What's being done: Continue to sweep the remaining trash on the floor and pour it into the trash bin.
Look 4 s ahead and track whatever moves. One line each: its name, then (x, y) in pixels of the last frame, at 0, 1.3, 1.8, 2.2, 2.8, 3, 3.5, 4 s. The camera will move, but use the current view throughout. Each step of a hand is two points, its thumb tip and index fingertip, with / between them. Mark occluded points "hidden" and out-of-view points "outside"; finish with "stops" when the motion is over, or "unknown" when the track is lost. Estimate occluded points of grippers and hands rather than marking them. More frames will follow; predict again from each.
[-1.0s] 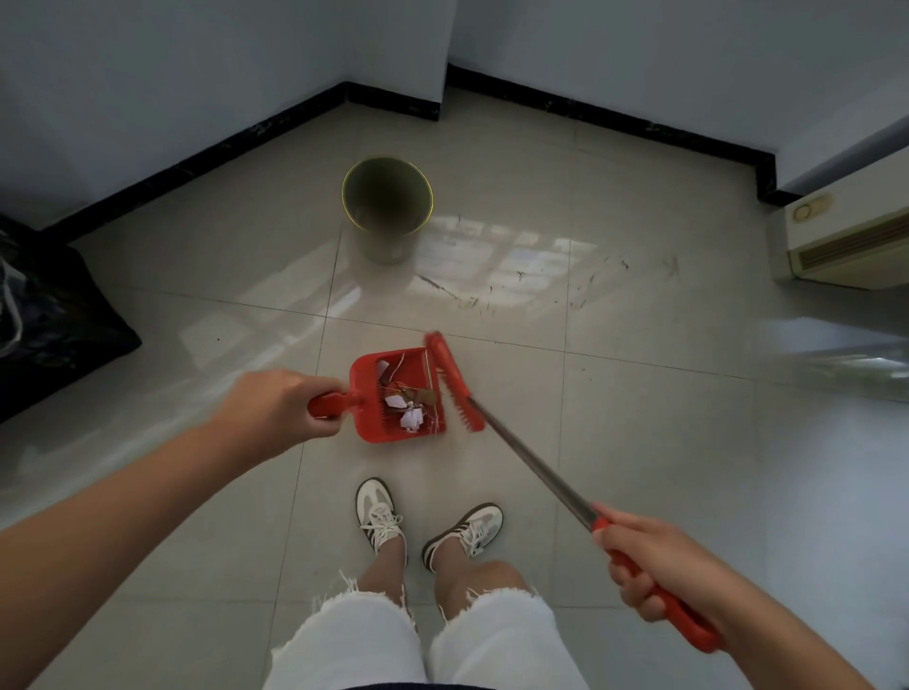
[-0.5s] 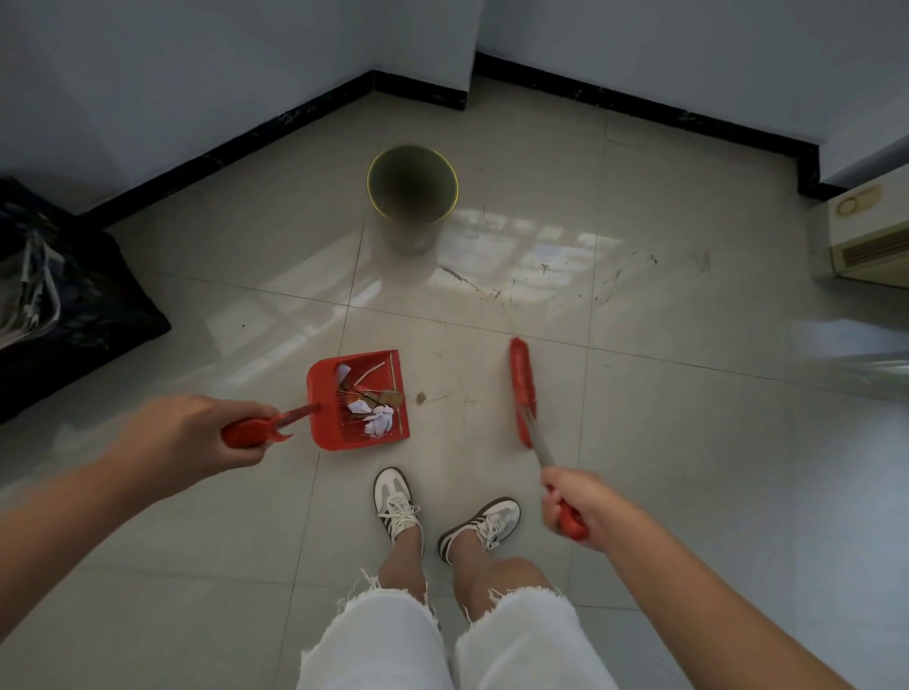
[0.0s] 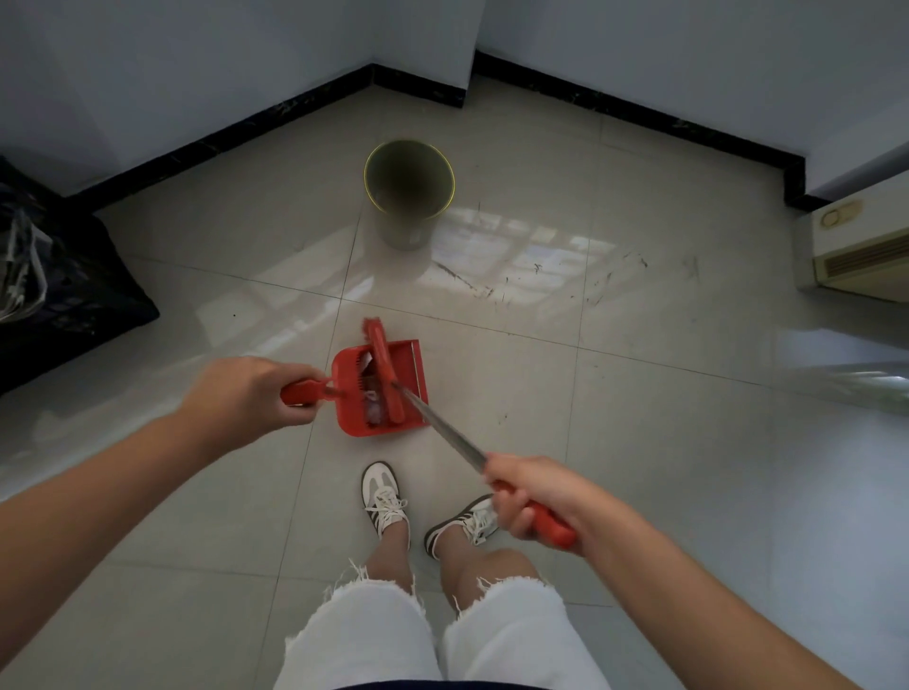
red long-handled dustpan: (366, 390) (348, 360) (355, 368) (510, 234) (602, 133) (578, 127) (523, 120) (506, 127)
red broom with metal handle: (399, 388) (393, 386) (505, 354) (643, 330) (652, 258) (644, 206) (611, 148) (598, 189)
pile of paper scraps and debris: (374, 404) (364, 389) (360, 381) (425, 301) (471, 202) (454, 187) (410, 187) (406, 208)
left hand: (306, 412)/(318, 396) (293, 374)/(288, 365) (300, 379)/(298, 369) (369, 277)/(339, 257) (327, 206)/(334, 242) (339, 233)/(351, 268) (340, 354)/(351, 373) (413, 392)/(425, 416)
right hand: (494, 485)/(496, 471) (512, 483)/(486, 456) (656, 492)/(629, 457) (734, 419)/(745, 412) (739, 283)/(757, 274) (737, 227)/(754, 216) (712, 156)/(722, 148) (691, 169)/(708, 156)

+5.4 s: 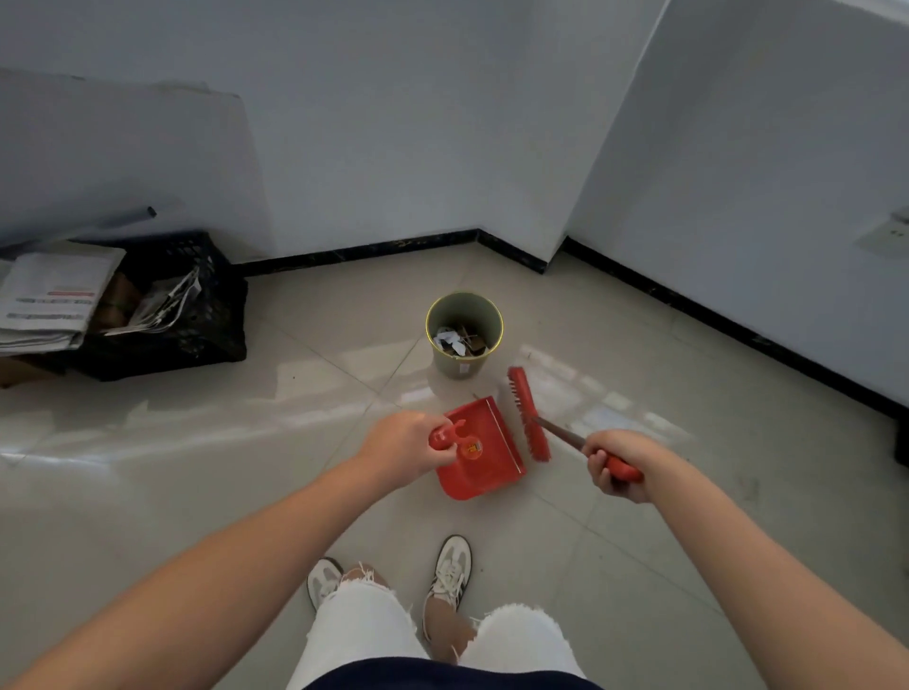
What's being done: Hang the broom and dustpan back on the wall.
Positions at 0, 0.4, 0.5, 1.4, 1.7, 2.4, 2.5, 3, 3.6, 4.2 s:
red long-handled dustpan: (476, 451) (470, 441) (465, 424) (458, 401) (478, 396) (682, 316) (681, 245) (607, 66) (609, 0) outside
red broom with metal handle: (540, 421) (472, 423) (455, 412) (443, 394) (471, 383) (686, 219) (702, 133) outside outside outside
left hand: (452, 449)/(446, 443) (450, 463)/(457, 455) (456, 473)/(469, 462) (476, 455)/(489, 438) (494, 434)/(497, 428) (712, 136)/(708, 109) (735, 57)/(740, 19) outside outside outside
right hand: (585, 459)/(587, 452) (502, 458)/(500, 447) (494, 463)/(488, 451) (485, 426)/(475, 437) (510, 435)/(489, 400) (727, 43)/(759, 7) outside outside outside outside

